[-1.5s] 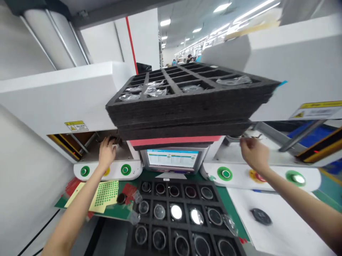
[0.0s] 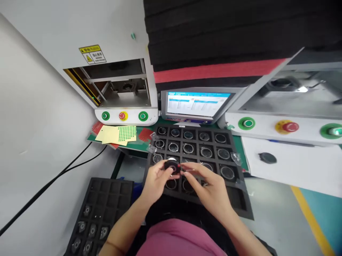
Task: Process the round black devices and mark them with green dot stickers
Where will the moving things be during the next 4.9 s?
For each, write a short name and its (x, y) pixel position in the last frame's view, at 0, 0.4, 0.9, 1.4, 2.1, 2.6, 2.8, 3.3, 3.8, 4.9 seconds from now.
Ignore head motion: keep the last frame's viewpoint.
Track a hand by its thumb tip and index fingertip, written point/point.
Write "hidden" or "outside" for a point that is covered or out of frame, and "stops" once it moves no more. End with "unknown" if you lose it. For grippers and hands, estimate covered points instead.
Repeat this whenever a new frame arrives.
round black device: (172, 167) (209, 191) (249, 216) (238, 218) (205, 186) (213, 193) (222, 195) (223, 195) (223, 197) (242, 197)
round black device: (268, 158) (268, 158) (268, 158) (268, 158) (268, 158) (268, 158) (268, 158) (268, 158) (268, 158) (276, 153)
clear protective film: hidden (255, 188) (255, 188) (255, 188) (255, 188) (249, 200) (246, 205) (222, 203) (222, 200) (242, 197)
left hand: (176, 166)/(177, 164) (212, 195)/(220, 187) (259, 226)/(270, 218) (246, 226)/(255, 218) (211, 189)/(213, 186) (219, 189)/(221, 191) (224, 191)/(227, 193) (218, 194)/(226, 197) (222, 199)/(225, 193) (240, 206)/(244, 197)
right hand: (189, 172)/(183, 168) (230, 196)/(226, 195) (271, 227)/(284, 235) (251, 226)/(258, 230) (248, 220)/(250, 222) (268, 197)/(285, 200) (256, 211)/(273, 212) (229, 206)/(243, 203) (233, 203)/(248, 202) (271, 155)/(289, 147)

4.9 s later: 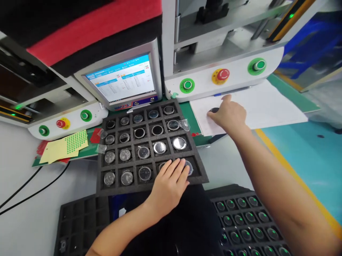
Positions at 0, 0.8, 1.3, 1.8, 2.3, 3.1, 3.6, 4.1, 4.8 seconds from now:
round black device: (215, 111) (181, 185) (175, 187) (174, 188) (174, 185) (160, 165) (159, 165) (161, 165) (223, 106)
clear protective film: (184, 124) (184, 124) (184, 124) (184, 124) (184, 124) (176, 165) (165, 169) (164, 165) hidden
left hand: (187, 179)/(189, 168) (172, 184)/(193, 191) (176, 192)/(179, 182) (172, 191)/(178, 182) (173, 187)/(177, 179) (160, 162)/(169, 166) (159, 173)/(165, 158) (160, 167)/(166, 159) (162, 170)/(161, 159)
right hand: (210, 114)/(220, 101) (186, 194)/(196, 170) (187, 191)/(195, 181) (186, 189)/(189, 177) (200, 171)/(210, 164) (177, 157)/(182, 137) (167, 166)/(179, 148) (166, 165)/(182, 148) (225, 108)/(223, 98)

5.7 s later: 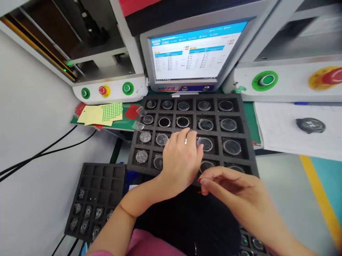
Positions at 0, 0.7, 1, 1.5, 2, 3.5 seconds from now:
small red tape piece: (200, 181) (183, 178) (186, 177) (179, 166) (161, 179) (157, 187)
left hand: (199, 143)/(196, 135) (194, 144)/(191, 133) (196, 143)/(193, 133) (191, 137)/(188, 129) (179, 163)/(179, 160) (194, 167)/(198, 172)
right hand: (198, 179)/(200, 187) (196, 186)/(204, 182) (191, 187)/(200, 182) (206, 172)/(216, 171) (187, 163)/(186, 161) (200, 172)/(198, 173)

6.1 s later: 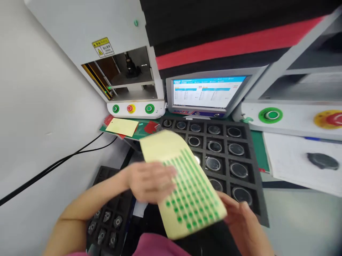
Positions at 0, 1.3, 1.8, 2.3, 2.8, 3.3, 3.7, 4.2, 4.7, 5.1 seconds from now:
sheet of green dot stickers: hidden (152, 138) (131, 132) (132, 132) (138, 137) (140, 136) (139, 138) (138, 142) (149, 143) (160, 143)
small red tape piece: hidden (130, 156) (117, 155) (119, 153) (123, 158) (126, 160) (128, 162) (124, 163) (133, 163) (140, 160)
right hand: (233, 200)/(206, 196) (170, 144)/(166, 143) (169, 124)/(168, 126) (161, 121)/(161, 122) (158, 137)/(158, 139) (161, 138)/(158, 137) (173, 127)/(174, 129) (171, 121)/(179, 125) (171, 143)/(167, 143) (182, 145)/(179, 145)

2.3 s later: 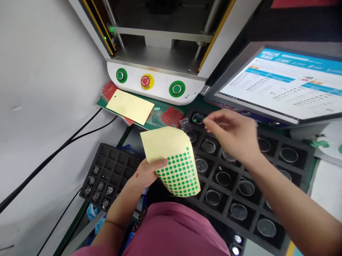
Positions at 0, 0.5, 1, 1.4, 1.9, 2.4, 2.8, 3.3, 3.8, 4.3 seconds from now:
sheet of green dot stickers: (172, 161) (183, 172) (185, 169) (181, 166) (177, 171) (196, 179) (211, 183) (200, 180) (217, 189) (235, 190)
small red tape piece: (137, 175) (146, 191) (151, 194) (150, 187) (144, 187) (159, 194) (171, 195) (164, 191) (172, 198) (198, 224)
left hand: (169, 160)/(174, 142) (188, 177)/(192, 156) (190, 179)/(192, 155) (184, 175)/(189, 153) (180, 177)/(184, 155) (203, 187)/(207, 165) (218, 189)/(219, 167) (202, 175)/(199, 163) (218, 187)/(216, 169) (249, 207)/(243, 191)
right hand: (200, 123)/(201, 124) (207, 165)/(206, 168) (210, 166)/(208, 167) (214, 134)/(215, 136) (209, 120)/(219, 128) (228, 182)/(224, 183) (247, 189)/(245, 192) (237, 135)/(237, 137) (260, 155)/(262, 157) (272, 200)/(277, 207)

